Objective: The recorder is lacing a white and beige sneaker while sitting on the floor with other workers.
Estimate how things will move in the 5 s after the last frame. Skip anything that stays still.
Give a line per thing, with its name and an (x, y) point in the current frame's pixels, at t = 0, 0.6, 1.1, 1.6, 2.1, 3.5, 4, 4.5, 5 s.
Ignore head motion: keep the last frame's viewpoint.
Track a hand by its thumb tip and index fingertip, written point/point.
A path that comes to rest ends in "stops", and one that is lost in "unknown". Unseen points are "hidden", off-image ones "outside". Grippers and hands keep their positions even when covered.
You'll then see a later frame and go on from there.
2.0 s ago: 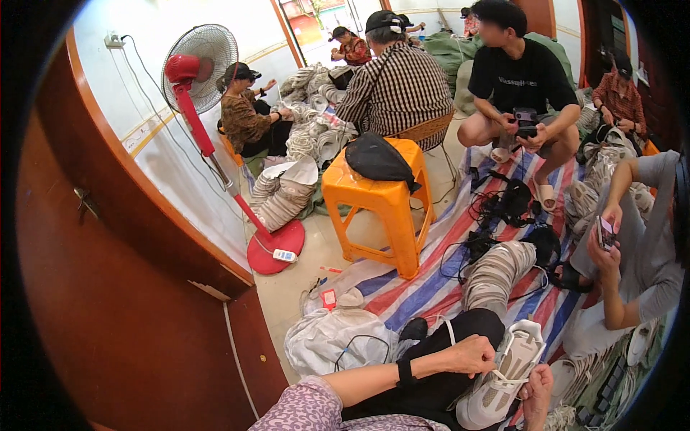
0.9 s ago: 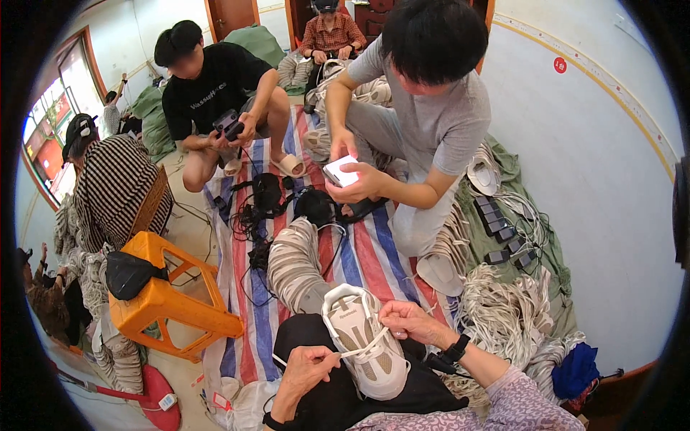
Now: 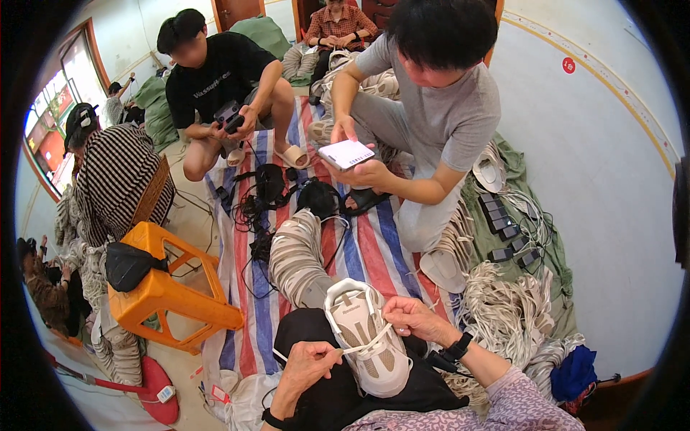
white shoelace: (369, 344) (366, 344) (363, 345) (363, 349) (375, 360) (366, 329) (366, 336) (369, 338) (373, 336)
white and beige sneaker: (369, 338) (366, 338) (369, 340) (367, 344) (379, 357) (367, 340) (367, 339) (368, 338) (370, 332)
left hand: (341, 352)/(339, 362) (311, 367)/(311, 377) (124, 383)/(127, 382) unknown
right hand: (388, 315)/(385, 317) (412, 325)/(411, 329) (486, 301)/(493, 309) (535, 282)/(531, 282) (569, 286)/(566, 282) (531, 301)/(529, 300) (457, 320)/(456, 320) (436, 334)/(435, 333) (416, 327)/(414, 326)

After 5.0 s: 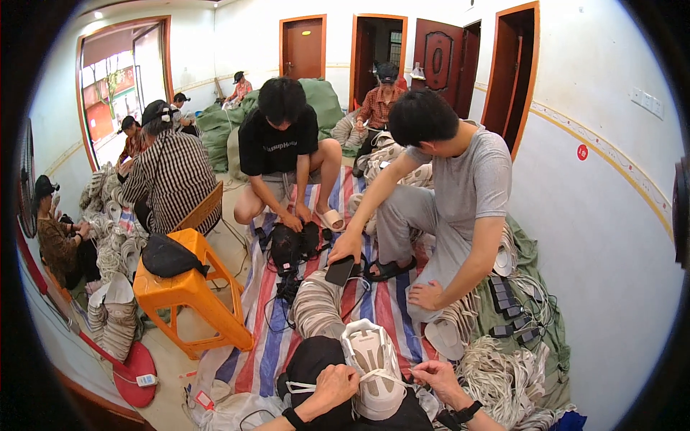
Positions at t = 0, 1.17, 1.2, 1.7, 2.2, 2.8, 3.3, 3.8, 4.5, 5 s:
left hand: (356, 374)/(352, 379) (359, 369)/(356, 374) (358, 368)/(355, 372) (374, 357)/(380, 355) (375, 364)/(377, 364) (374, 369)/(374, 366) (382, 364)/(382, 364) (354, 345)/(349, 349) (319, 343)/(317, 346) (307, 342)/(307, 342)
right hand: (414, 371)/(413, 371) (416, 373)/(414, 373) (416, 374)/(415, 374) (412, 367)/(410, 367) (394, 374)/(392, 372) (387, 366)/(390, 367) (393, 368)/(394, 369) (404, 367)/(402, 365) (385, 372)/(390, 366) (383, 361)/(389, 362)

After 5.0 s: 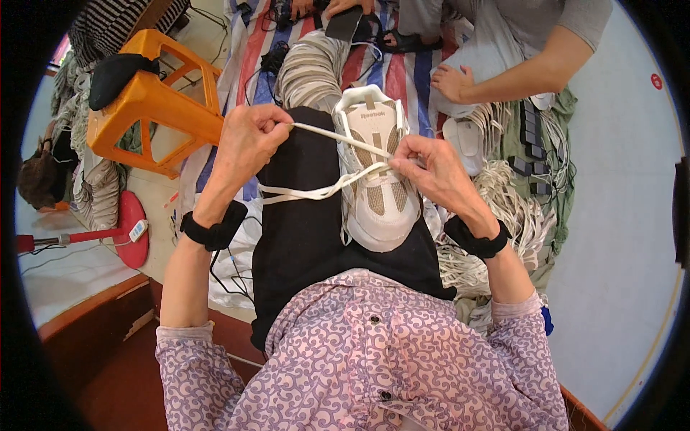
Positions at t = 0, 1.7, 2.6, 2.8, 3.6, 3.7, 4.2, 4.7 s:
white shoelace: (370, 167) (344, 169) (349, 156) (349, 155) (377, 164) (377, 163) (375, 167) (379, 160)
left hand: (283, 126)/(285, 126) (78, 121)/(81, 113) (346, 179)/(341, 183) (346, 175)/(338, 177) (353, 197)/(344, 198) (354, 189)/(342, 198) (352, 173)/(342, 186) (343, 173)/(339, 166)
right hand: (396, 163)/(404, 165) (385, 169)/(380, 164) (378, 166)/(374, 161) (374, 168)/(366, 162) (427, 158)/(419, 145) (406, 167)/(402, 154) (403, 161)/(407, 155) (454, 119)/(447, 108)

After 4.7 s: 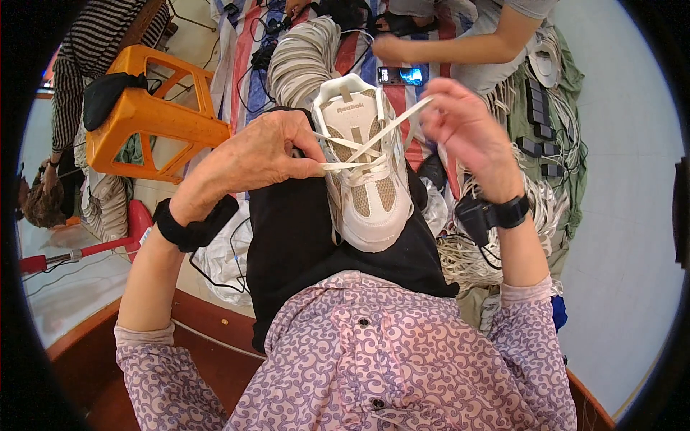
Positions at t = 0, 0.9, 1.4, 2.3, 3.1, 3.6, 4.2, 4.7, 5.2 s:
left hand: (322, 169)/(319, 161) (333, 161)/(330, 164) (334, 152)/(345, 136) (333, 141)/(328, 130) (325, 152)/(317, 151) (310, 158)/(304, 159) (212, 143)/(231, 137) (51, 248)/(48, 230) (55, 265)/(55, 252)
right hand: (443, 100)/(435, 89) (544, 86)/(544, 78) (571, 84)/(571, 72) (393, 157)/(392, 147) (388, 157)/(390, 153) (396, 143)/(398, 137) (502, 137)/(499, 136) (592, 183)/(591, 178) (626, 218)/(627, 209)

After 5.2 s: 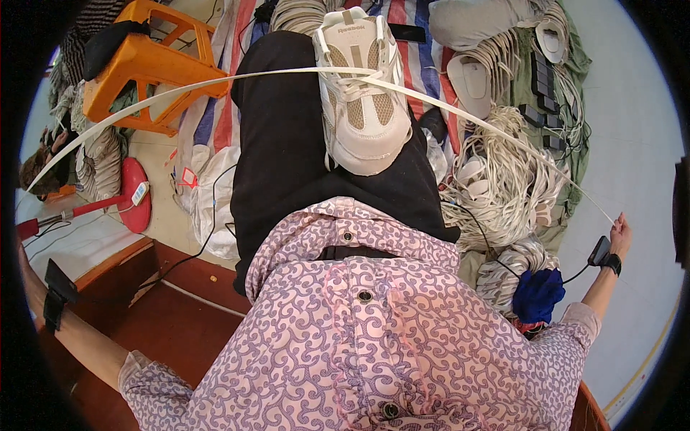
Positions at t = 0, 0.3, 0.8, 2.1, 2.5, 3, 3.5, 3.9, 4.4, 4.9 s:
white shoelace: (361, 75) (355, 80) (360, 82) (336, 109) (336, 105) (369, 79) (363, 69) (353, 80) (366, 80) (375, 73)
white and beige sneaker: (362, 93) (360, 96) (358, 94) (356, 110) (359, 104) (361, 101) (366, 86) stops
left hand: (30, 232)/(31, 217) (65, 88)/(77, 65) (313, 81)/(309, 96) (321, 97)/(314, 108) (326, 89)/(322, 102) (329, 113)/(325, 110) (332, 91)/(328, 100) (326, 90)/(324, 91) (322, 102)/(319, 93) (345, 77)/(350, 68)
right hand: (614, 189)/(615, 181) (537, 131)/(534, 127) (399, 70)/(397, 71) (338, 97)/(332, 89) (337, 93)/(336, 87) (478, 47)/(480, 44) (394, 58)/(387, 43) (378, 66)/(378, 57) (515, 11)/(516, 9) (534, 1)/outside

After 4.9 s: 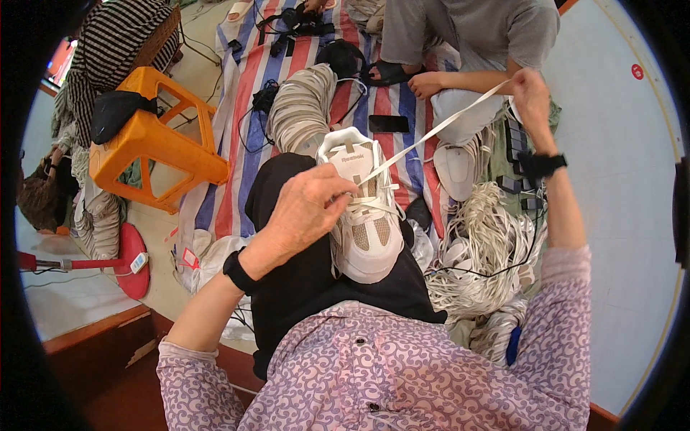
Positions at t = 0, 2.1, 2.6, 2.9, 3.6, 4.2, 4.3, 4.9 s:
white shoelace: (372, 178) (352, 185) (348, 191) (347, 189) (350, 187) (324, 155) (305, 153) (338, 190)
left hand: (346, 198)/(350, 190) (150, 185)/(152, 185) (74, 252)/(74, 257) (133, 197)/(132, 184) (319, 193)/(317, 195) (286, 137)/(283, 160) (274, 145)/(276, 164) (142, 221)/(148, 225)
right hand: (512, 81)/(514, 78) (392, 187)/(387, 186) (386, 176)/(380, 170) (396, 197)/(392, 194) outside (365, 200)/(358, 189) (371, 193)/(361, 181) (467, 178)/(466, 174)

